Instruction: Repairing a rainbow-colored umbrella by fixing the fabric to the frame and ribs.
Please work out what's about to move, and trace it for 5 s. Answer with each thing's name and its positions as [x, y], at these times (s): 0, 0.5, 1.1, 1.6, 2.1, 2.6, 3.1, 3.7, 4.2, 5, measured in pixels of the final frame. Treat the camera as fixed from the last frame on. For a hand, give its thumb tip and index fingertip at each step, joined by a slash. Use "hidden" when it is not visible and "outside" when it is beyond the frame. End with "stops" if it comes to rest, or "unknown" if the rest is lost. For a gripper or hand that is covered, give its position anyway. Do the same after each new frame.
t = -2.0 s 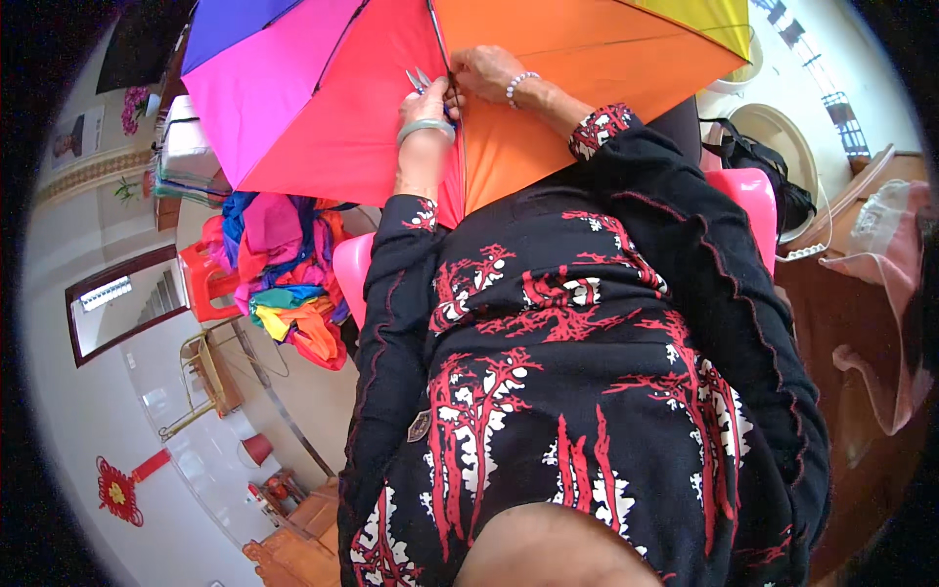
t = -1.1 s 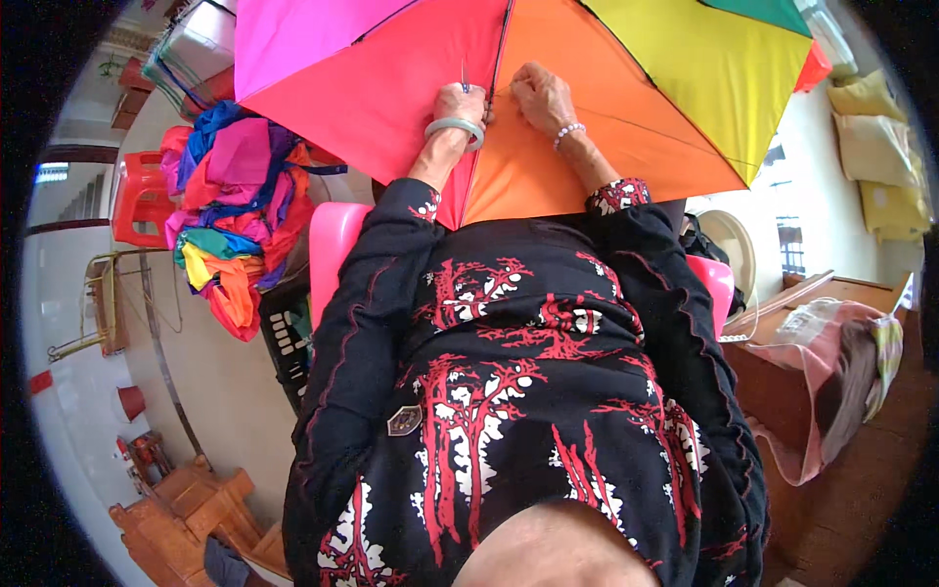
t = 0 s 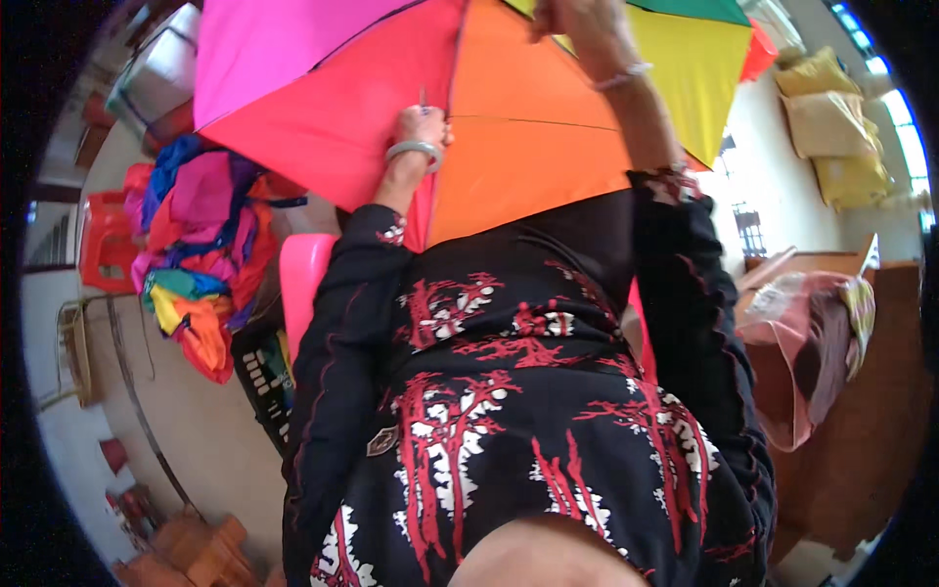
sewing needle with dark thread: [534, 32] [794, 110] [631, 19] [656, 21] [683, 25] [471, 99] [452, 111] [449, 113] [449, 109] [454, 117]
left hand: [438, 109]/[441, 121] [442, 105]/[441, 126] [453, 118]/[449, 129] [450, 101]/[445, 127] [454, 119]/[453, 126] [437, 117]/[439, 124] [432, 113]/[437, 124] [433, 113]/[436, 121] [439, 108]/[441, 116] [424, 114]/[425, 125]
right hand: outside [819, 106]/[821, 123] outside unknown

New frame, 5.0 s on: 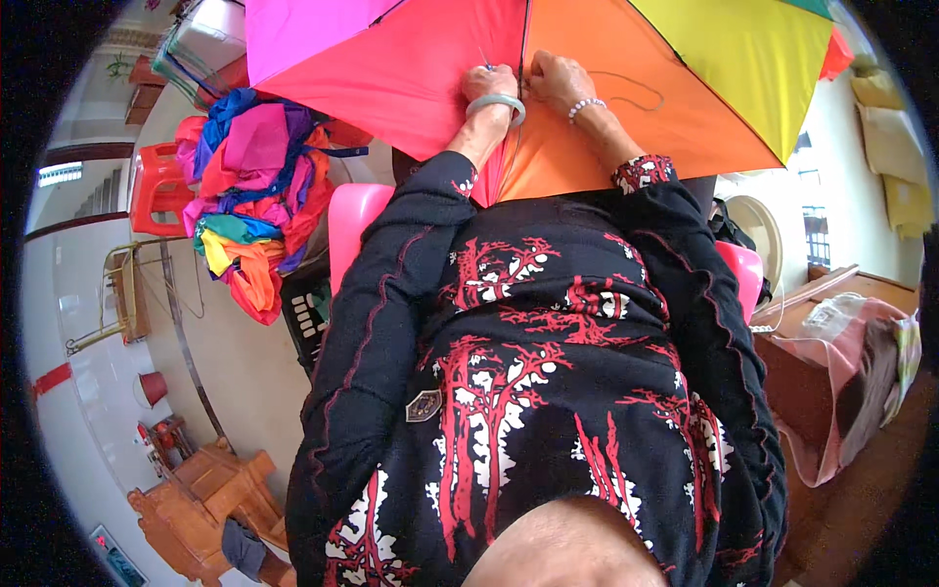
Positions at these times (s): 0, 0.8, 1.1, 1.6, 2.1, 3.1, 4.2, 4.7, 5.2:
sewing needle with dark thread: [528, 75] [533, 79] [532, 79] [530, 77] [527, 76] [525, 65] [533, 73] [542, 66] outside
left hand: [497, 70]/[498, 81] [492, 64]/[506, 76] [493, 66]/[499, 75] [495, 67]/[500, 74] [492, 67]/[496, 74] [512, 67]/[513, 73] [518, 66]/[522, 73] [504, 69]/[507, 77] [514, 65]/[518, 79]
right hand: [533, 77]/[540, 75] [537, 82]/[545, 76] [538, 81]/[543, 76] [535, 80]/[542, 77] [534, 80]/[540, 77] [531, 68]/[532, 70] [542, 72]/[542, 80] [543, 64]/[544, 67] outside

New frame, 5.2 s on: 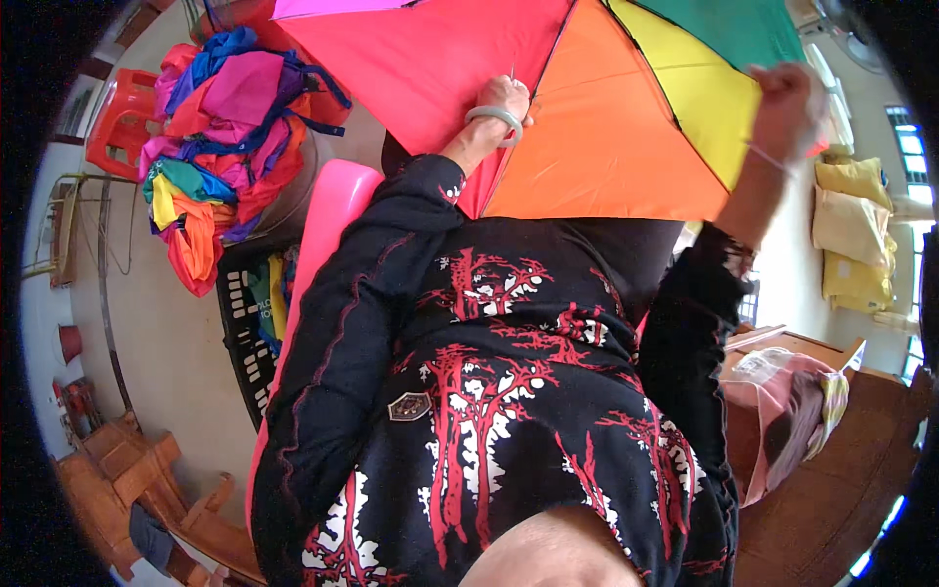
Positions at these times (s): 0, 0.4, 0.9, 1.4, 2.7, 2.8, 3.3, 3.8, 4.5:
small thread snips: [512, 76] [520, 80] [525, 89] [523, 80] [497, 68] [487, 64] [488, 62] [486, 58] [498, 60]
sewing needle with dark thread: [754, 72] [896, 215] [889, 196] [804, 83] [542, 112] [541, 112] [540, 111] [538, 104] hidden
left hand: [520, 87]/[518, 100] [530, 96]/[523, 105] [529, 92]/[525, 89] [526, 86]/[521, 90] [519, 79]/[518, 88] [515, 73]/[513, 81] [517, 72]/[517, 77] [517, 72]/[519, 79] [514, 64]/[511, 70]
right hand: [779, 70]/[778, 77] [910, 225]/[908, 235] [910, 206]/[906, 206] [811, 92]/[811, 83] [549, 115]/[548, 111] [548, 116]/[546, 113] [547, 116]/[545, 112] [541, 117]/[541, 106] [540, 120]/[543, 109]

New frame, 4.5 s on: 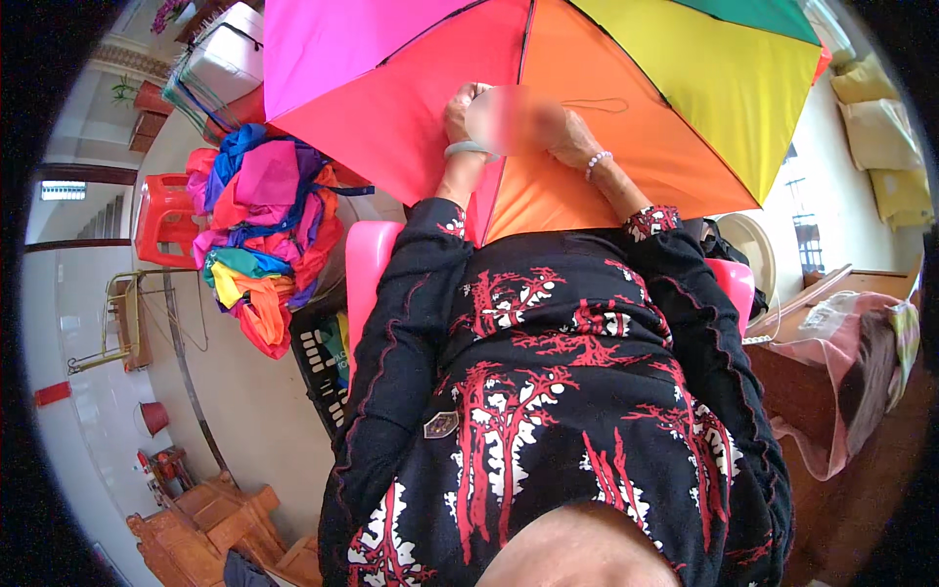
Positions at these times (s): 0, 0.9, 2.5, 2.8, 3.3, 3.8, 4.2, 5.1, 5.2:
small thread snips: [474, 91] [474, 95] [485, 99] [482, 101] [479, 104] [494, 108] [505, 109] stops
sewing needle with dark thread: hidden [515, 113] [535, 100] [540, 98] [627, 61] [654, 69] [651, 67] [528, 114] [526, 115]
left hand: [489, 89]/[489, 95] [494, 93]/[495, 99] [498, 101]/[498, 110] [496, 100]/[496, 109] [496, 104]/[496, 112] [506, 112]/[501, 113] stops
right hand: [534, 132]/[535, 121] [524, 129]/[520, 113] [542, 94]/[542, 90] [544, 98]/[550, 97] [630, 58]/[628, 61] [659, 64]/[659, 69] [664, 64]/[665, 68] [528, 115]/[529, 113] [527, 114]/[527, 114]

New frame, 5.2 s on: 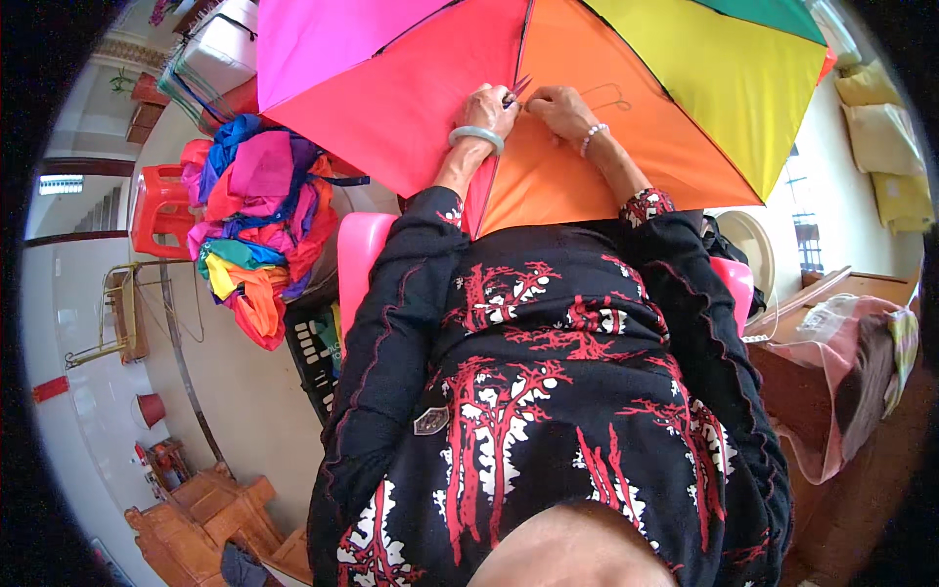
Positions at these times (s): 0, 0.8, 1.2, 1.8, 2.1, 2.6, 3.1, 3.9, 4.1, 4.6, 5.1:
small thread snips: [514, 94] [513, 93] [505, 92] [491, 85] [500, 87] [517, 99] [489, 86] [489, 96] [492, 109] [506, 116] [508, 117]
sewing needle with dark thread: [528, 104] [562, 72] [597, 73] [515, 98] [523, 93] [527, 98] [564, 80] [516, 105] stops
left hand: [514, 102]/[503, 99] [519, 100]/[507, 97] [519, 93]/[512, 95] [510, 82]/[507, 85] [520, 87]/[515, 86] [512, 111]/[507, 101] [496, 96]/[484, 93] [504, 101]/[487, 98] [495, 115]/[480, 107] [496, 112]/[491, 116] [499, 113]/[492, 118]
right hand: [529, 103]/[529, 103] [573, 70]/[569, 71] [601, 73]/[603, 70] [527, 109]/[523, 100] [528, 108]/[528, 101] [529, 106]/[531, 106] [557, 85]/[563, 85] [521, 109]/[526, 110] stops

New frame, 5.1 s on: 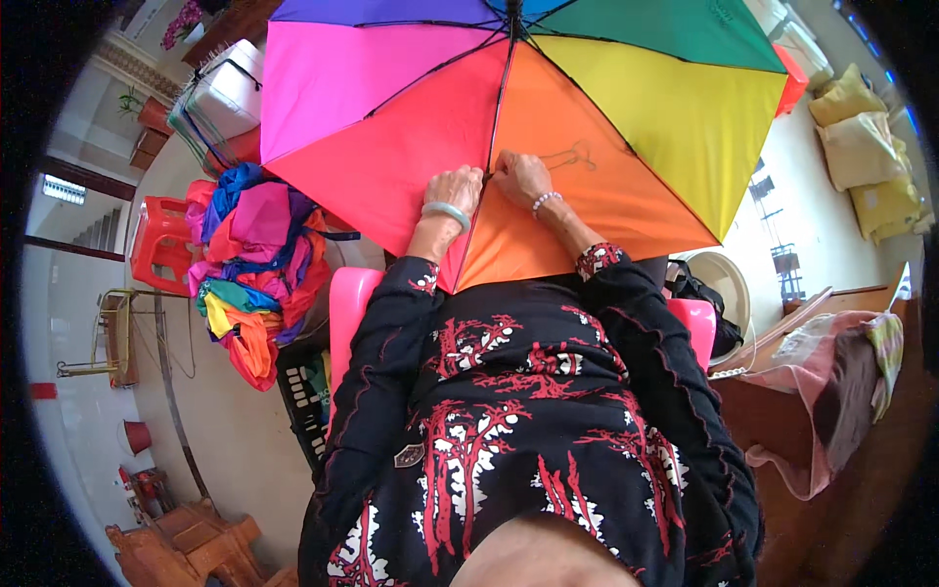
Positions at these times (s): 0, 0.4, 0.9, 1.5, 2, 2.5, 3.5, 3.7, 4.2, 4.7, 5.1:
small thread snips: [486, 178] [484, 176] [485, 179] [490, 174] [468, 151] [461, 145] [459, 147] [462, 147] [397, 87] [264, 112] hidden
sewing needle with dark thread: [496, 170] [501, 170] [498, 173] [499, 167] [520, 150] [507, 155] [485, 134] [496, 131] [494, 113] [439, 113] [556, 138]
left hand: [477, 175]/[472, 179] [473, 174]/[470, 179] [470, 179]/[469, 181] [479, 173]/[476, 178] [471, 164]/[463, 167] [469, 151]/[476, 151] [474, 141]/[492, 137] [475, 142]/[495, 142] [420, 93]/[427, 94] [282, 103]/[287, 108] [318, 95]/[322, 97]
right hand: [502, 169]/[504, 170] [503, 171]/[509, 169] [502, 171]/[506, 169] [501, 170]/[506, 169] [520, 150]/[520, 152] [507, 154]/[505, 157] [497, 136]/[496, 137] [513, 124]/[513, 126] [570, 114]/[569, 112] [578, 120]/[577, 119] [575, 123]/[572, 121]

